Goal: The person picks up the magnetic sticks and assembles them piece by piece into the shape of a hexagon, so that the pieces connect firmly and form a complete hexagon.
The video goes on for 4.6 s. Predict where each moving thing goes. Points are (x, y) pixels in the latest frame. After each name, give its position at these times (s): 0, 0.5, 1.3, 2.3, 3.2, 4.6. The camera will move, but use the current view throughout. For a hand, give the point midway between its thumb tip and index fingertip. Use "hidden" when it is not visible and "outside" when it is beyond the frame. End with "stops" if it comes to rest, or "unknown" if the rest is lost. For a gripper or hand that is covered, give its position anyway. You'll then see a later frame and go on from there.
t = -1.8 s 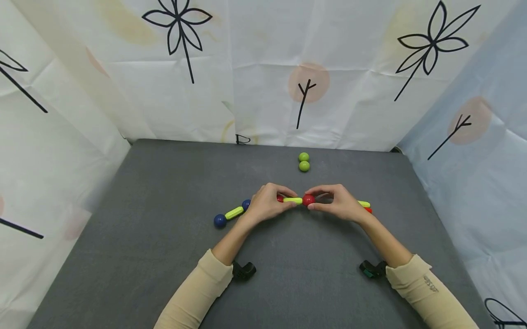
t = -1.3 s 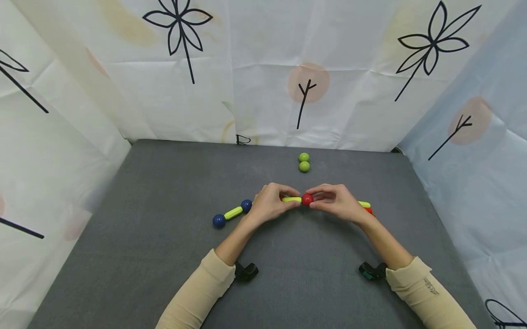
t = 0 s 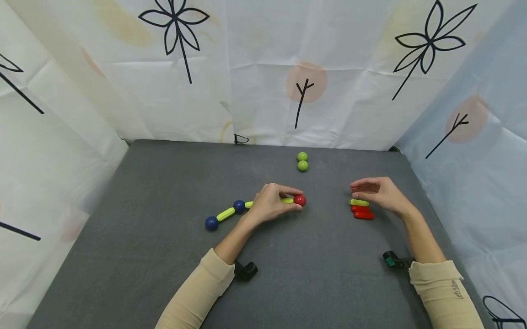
red magnetic ball: (300, 200) (299, 201) (298, 200) (296, 200) (290, 198) (286, 195)
yellow-green magnetic stick: (359, 203) (357, 200) (327, 194) (309, 199) (306, 202) (301, 194)
right hand: (353, 193) (359, 200) (327, 195) (309, 200) (313, 180) (305, 174)

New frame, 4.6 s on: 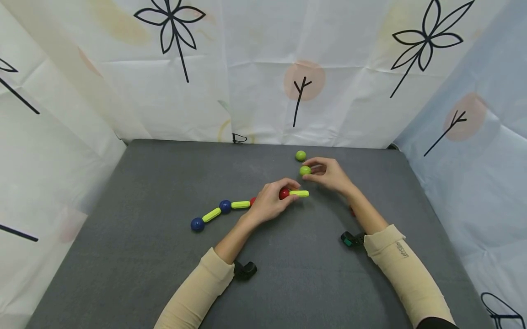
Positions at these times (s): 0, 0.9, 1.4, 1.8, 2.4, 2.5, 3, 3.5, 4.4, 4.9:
chain of magnetic sticks and balls: (240, 205) (240, 205) (238, 204) (237, 205) (237, 205) (235, 205) (256, 200) (234, 203) (237, 206) (249, 215)
green magnetic ball: (305, 171) (314, 195) (313, 196) (312, 196) (312, 195) (309, 196) (307, 195) (306, 194) (307, 192) (306, 189)
left hand: (299, 194) (297, 193) (300, 195) (304, 195) (308, 196) (305, 196) (255, 195) (216, 206) (221, 213) (237, 228)
right hand: (303, 173) (313, 197) (312, 198) (315, 197) (315, 197) (313, 198) (308, 196) (307, 195) (307, 193) (307, 188)

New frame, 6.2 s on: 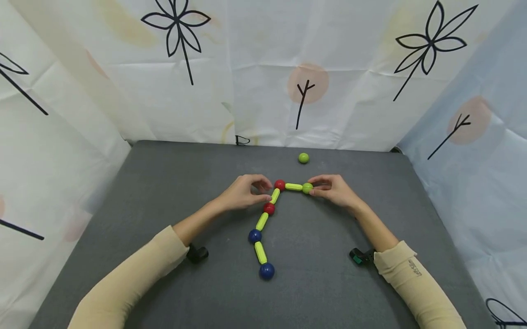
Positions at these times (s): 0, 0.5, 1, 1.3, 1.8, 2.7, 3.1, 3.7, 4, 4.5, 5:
green magnetic ball: (307, 188) (308, 190) (309, 189) (309, 189) (309, 190) (306, 188) (306, 188) (304, 186) (302, 184) (300, 181) (299, 181)
red magnetic stick: (367, 210) (367, 210) (367, 210) (367, 210) (362, 209) (340, 192) (324, 187) (318, 187) (316, 186) stops
left hand: (270, 196) (297, 184) (308, 188) (309, 189) (309, 191) (305, 188) (306, 188) (309, 189) (309, 186) stops
right hand: (309, 188) (314, 188) (342, 186) (357, 193) (364, 207) (343, 191) (325, 186) (320, 184) (319, 183) (322, 170) (307, 155)

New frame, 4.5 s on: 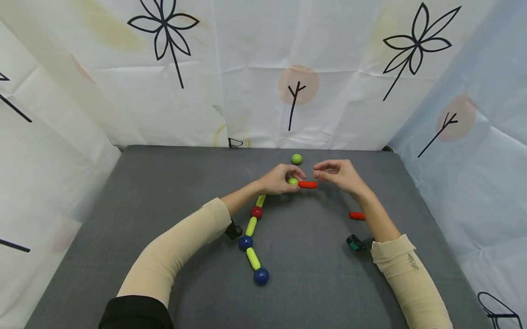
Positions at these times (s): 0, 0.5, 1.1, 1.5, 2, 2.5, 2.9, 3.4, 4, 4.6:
green magnetic ball: (296, 159) (296, 159) (297, 160) (301, 159) (321, 163) (320, 183) (320, 184) (319, 183) (315, 185) (313, 192)
left hand: (302, 184) (304, 184) (303, 183) (301, 182) (302, 182) (302, 182) (302, 182) (309, 182) (313, 186) (313, 194)
right hand: (315, 171) (299, 156) (295, 159) (298, 158) (318, 164) (318, 185) (316, 186) (319, 184) (320, 188) (342, 201)

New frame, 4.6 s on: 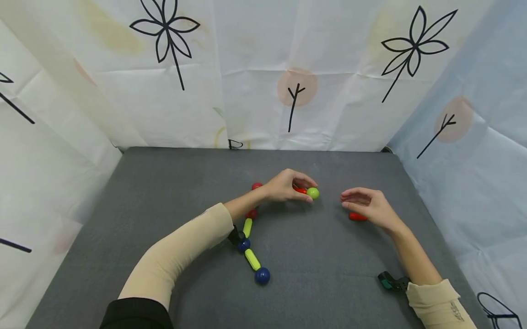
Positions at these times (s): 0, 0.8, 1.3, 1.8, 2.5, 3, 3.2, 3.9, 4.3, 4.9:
chain of magnetic sticks and balls: (247, 228) (246, 228) (246, 228) (246, 229) (245, 229) (245, 228) (243, 231) (246, 224) (252, 218) (259, 209)
red magnetic ball: (257, 186) (256, 187) (255, 187) (255, 188) (252, 185) (252, 188) (253, 188) (247, 188) (247, 182) (254, 173)
yellow-green magnetic stick: hidden hidden hidden hidden hidden hidden (266, 191) (261, 188) (260, 184) (266, 179)
green magnetic ball: (313, 193) (310, 198) (309, 199) (310, 199) (308, 198) (307, 202) (306, 204) (290, 212) (284, 211) (283, 211)
red magnetic stick: (301, 191) (299, 195) (299, 195) (299, 195) (297, 194) (294, 198) (293, 199) (282, 201) stops
red magnetic stick: (357, 217) (349, 210) (328, 205) (325, 204) (324, 204) (319, 207) (316, 209) (298, 226) (289, 225) (287, 226)
left hand: (313, 195) (310, 200) (310, 201) (311, 201) (303, 196) (281, 207) (269, 226) (257, 257) (266, 246) (272, 233)
right hand: (342, 202) (343, 211) (323, 206) (319, 205) (317, 205) (317, 207) (315, 210) (297, 217) (289, 215) (286, 215)

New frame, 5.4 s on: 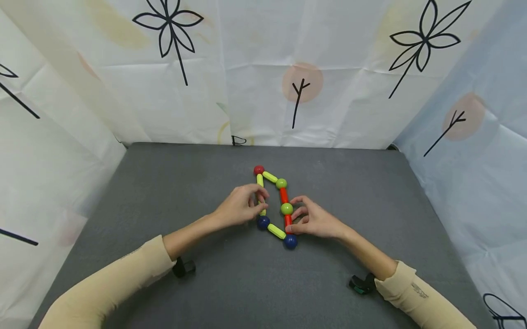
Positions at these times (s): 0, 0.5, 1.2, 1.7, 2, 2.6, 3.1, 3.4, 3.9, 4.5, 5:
chain of magnetic sticks and balls: (263, 209) (265, 204) (265, 211) (272, 207) (275, 207) (272, 206) (269, 205) (272, 210) (275, 211) (263, 196) (270, 210)
red magnetic ball: (259, 170) (262, 168) (268, 174) (270, 173) (271, 175) stops
yellow-green magnetic stick: (270, 176) (273, 174) (281, 173) (281, 171) (284, 173) stops
green magnetic ball: (282, 184) (285, 180) (294, 172) (294, 169) (297, 171) (297, 171) (297, 171) (299, 171) (301, 171) (304, 171) hidden
green magnetic ball: (287, 209) (290, 204) (300, 194) (305, 190) (309, 192) (310, 192) (309, 193) (310, 193) (312, 191) (311, 199) (312, 200)
red magnetic stick: (284, 196) (287, 192) (297, 182) (299, 179) (303, 181) (303, 182) (303, 182) (304, 183) (306, 182) (308, 185) (309, 187)
red magnetic stick: (288, 223) (292, 220) (303, 207) (309, 207) (313, 208) (313, 204) (312, 202) (311, 209) (312, 208) (311, 211) (310, 213)
left hand: (267, 203) (265, 174) (266, 184) (273, 177) (270, 176) (263, 185) (263, 186) (271, 187) (282, 185) (311, 199) (311, 198)
right hand: (288, 216) (288, 217) (303, 199) (300, 182) (305, 185) (273, 196) (269, 197) (288, 184) (305, 182) (307, 183) (310, 185)

